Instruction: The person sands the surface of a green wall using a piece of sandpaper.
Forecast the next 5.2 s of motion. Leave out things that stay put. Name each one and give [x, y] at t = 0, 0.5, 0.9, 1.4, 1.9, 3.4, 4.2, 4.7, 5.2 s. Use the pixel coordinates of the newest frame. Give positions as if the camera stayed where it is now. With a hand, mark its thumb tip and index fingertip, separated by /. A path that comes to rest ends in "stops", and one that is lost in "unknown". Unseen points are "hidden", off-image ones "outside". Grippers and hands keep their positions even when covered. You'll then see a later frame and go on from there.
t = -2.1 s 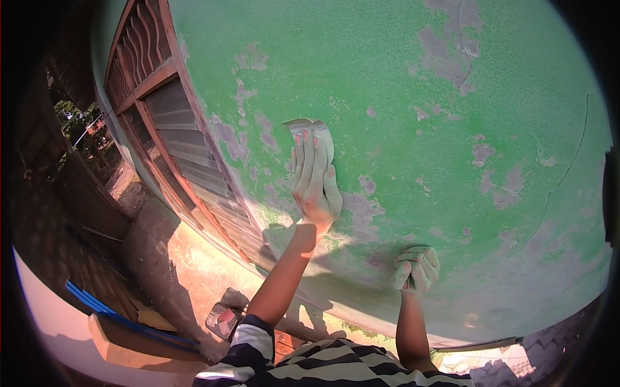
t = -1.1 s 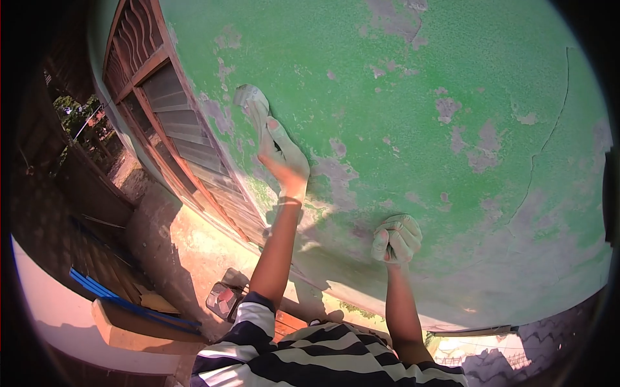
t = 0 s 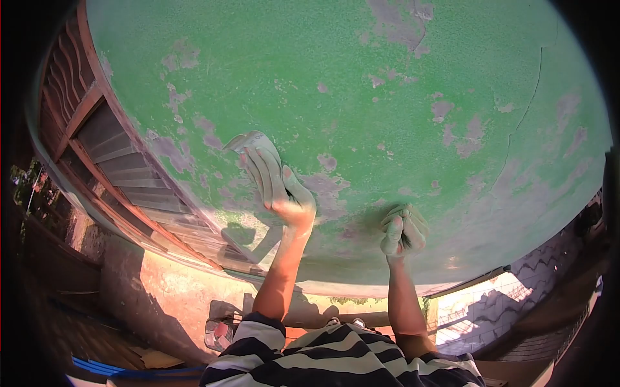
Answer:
piece of sandpaper: [254, 150] [298, 180] [243, 153] [247, 144] [304, 151] [459, 202] [474, 173] [497, 176] [502, 185]
left hand: [284, 168]/[263, 145] [319, 198]/[306, 177] [279, 169]/[252, 150] [282, 161]/[256, 140] [367, 178]/[346, 152] [458, 211]/[456, 192] [479, 192]/[479, 171] [495, 198]/[503, 176] [495, 203]/[505, 181]
right hand: [392, 213]/[388, 228] [422, 200]/[405, 212] [414, 205]/[408, 220] [462, 216]/[447, 227] [522, 216]/[501, 221] [532, 217]/[520, 225] stops

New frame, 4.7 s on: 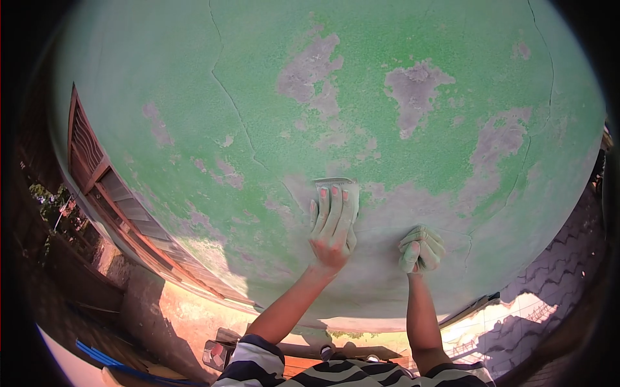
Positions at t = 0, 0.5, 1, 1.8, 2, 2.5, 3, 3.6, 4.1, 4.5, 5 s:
piece of sandpaper: [336, 193] [354, 203] [367, 204] [346, 156] [370, 213] [340, 210] [279, 193] [208, 178] [187, 193] [216, 208] [193, 214]
left hand: [344, 219]/[343, 192] [349, 224]/[352, 198] [361, 228]/[372, 204] [353, 192]/[354, 157] [361, 238]/[371, 214] [339, 229]/[335, 204] [288, 210]/[270, 190] [229, 197]/[212, 180] [206, 203]/[192, 193] [230, 226]/[215, 211] [207, 228]/[194, 215]
right hand: [413, 237]/[408, 249] [412, 235]/[410, 250] [411, 229]/[418, 251] [483, 147]/[471, 168] [483, 149]/[470, 170] [495, 152]/[480, 175] [497, 161]/[480, 183] [321, 222]/[330, 232] [340, 225]/[342, 235] [369, 216]/[364, 234] [321, 236]/[321, 250]

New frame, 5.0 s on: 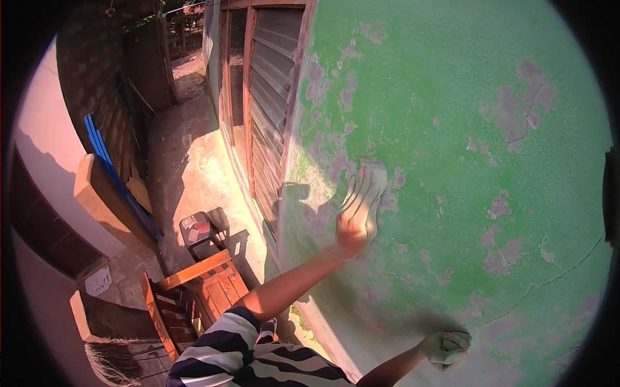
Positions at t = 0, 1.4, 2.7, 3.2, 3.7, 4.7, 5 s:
piece of sandpaper: [371, 174] [381, 224] [377, 230] [402, 221] [357, 117] [309, 115] [341, 165]
left hand: [368, 202]/[374, 178] [384, 257]/[386, 234] [378, 225]/[394, 225] [392, 231]/[418, 223] [382, 156]/[388, 124] [322, 134]/[320, 114] [350, 190]/[354, 168]

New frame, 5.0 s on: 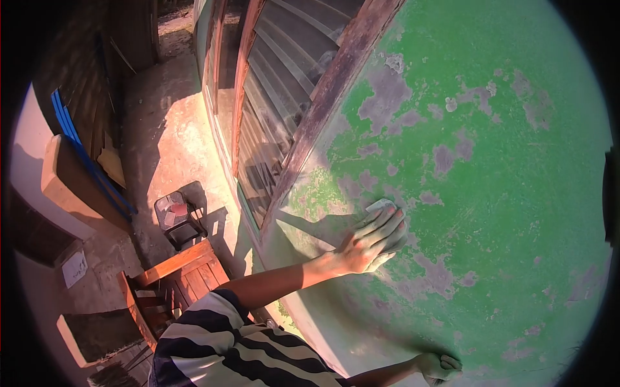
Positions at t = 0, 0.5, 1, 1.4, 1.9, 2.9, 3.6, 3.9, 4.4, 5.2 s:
piece of sandpaper: [386, 215] [375, 210] [360, 199] [338, 184] [340, 189] [366, 144] [379, 180] [395, 172] [395, 183] [361, 223]
left hand: [393, 251]/[401, 224] [374, 236]/[383, 214] [362, 228]/[372, 206] [345, 204]/[351, 183] [345, 212]/[351, 191] [375, 177]/[382, 149] [390, 214]/[396, 185] [404, 209]/[417, 178] [405, 217]/[416, 188] [370, 247]/[375, 223]

